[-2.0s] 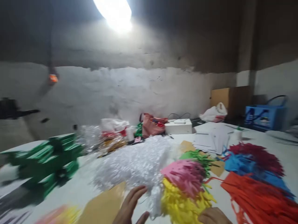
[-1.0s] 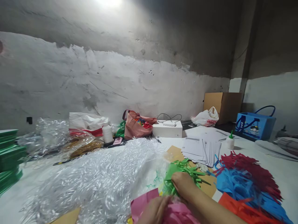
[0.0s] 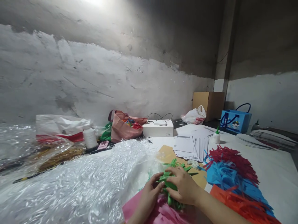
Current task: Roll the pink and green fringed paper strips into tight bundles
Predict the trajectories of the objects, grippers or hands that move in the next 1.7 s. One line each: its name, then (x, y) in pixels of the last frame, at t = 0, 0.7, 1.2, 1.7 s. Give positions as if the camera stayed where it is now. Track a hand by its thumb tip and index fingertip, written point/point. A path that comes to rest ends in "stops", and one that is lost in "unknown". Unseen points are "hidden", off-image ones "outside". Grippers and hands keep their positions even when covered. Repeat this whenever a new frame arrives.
left hand: (166, 181)/(166, 174) (166, 184)/(166, 177) (165, 186)/(167, 178) (160, 189)/(162, 183)
right hand: (168, 188)/(166, 187) (168, 184)/(168, 184) (168, 178)/(166, 180) (165, 175)/(167, 178)

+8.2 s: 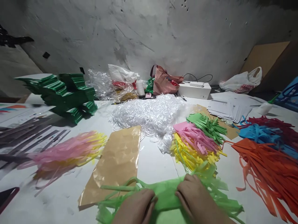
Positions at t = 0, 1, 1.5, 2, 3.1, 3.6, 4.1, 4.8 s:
green fringed paper sheet: (168, 198) (165, 194) (166, 192) (165, 192) (165, 190) (166, 191) (165, 191) (164, 191)
right hand: (178, 191)/(181, 201) (175, 198)/(171, 202) (176, 196)/(172, 201) (178, 184)/(180, 191) (171, 190)/(172, 197) (179, 183)/(178, 190) (174, 187)/(173, 194) (172, 188)/(173, 197)

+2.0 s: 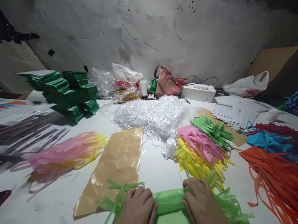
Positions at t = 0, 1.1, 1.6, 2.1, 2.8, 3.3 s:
right hand: (184, 196)/(185, 203) (177, 203)/(177, 210) (185, 194)/(184, 202) (180, 199)/(178, 206) (178, 200)/(178, 210) (182, 191)/(182, 199)

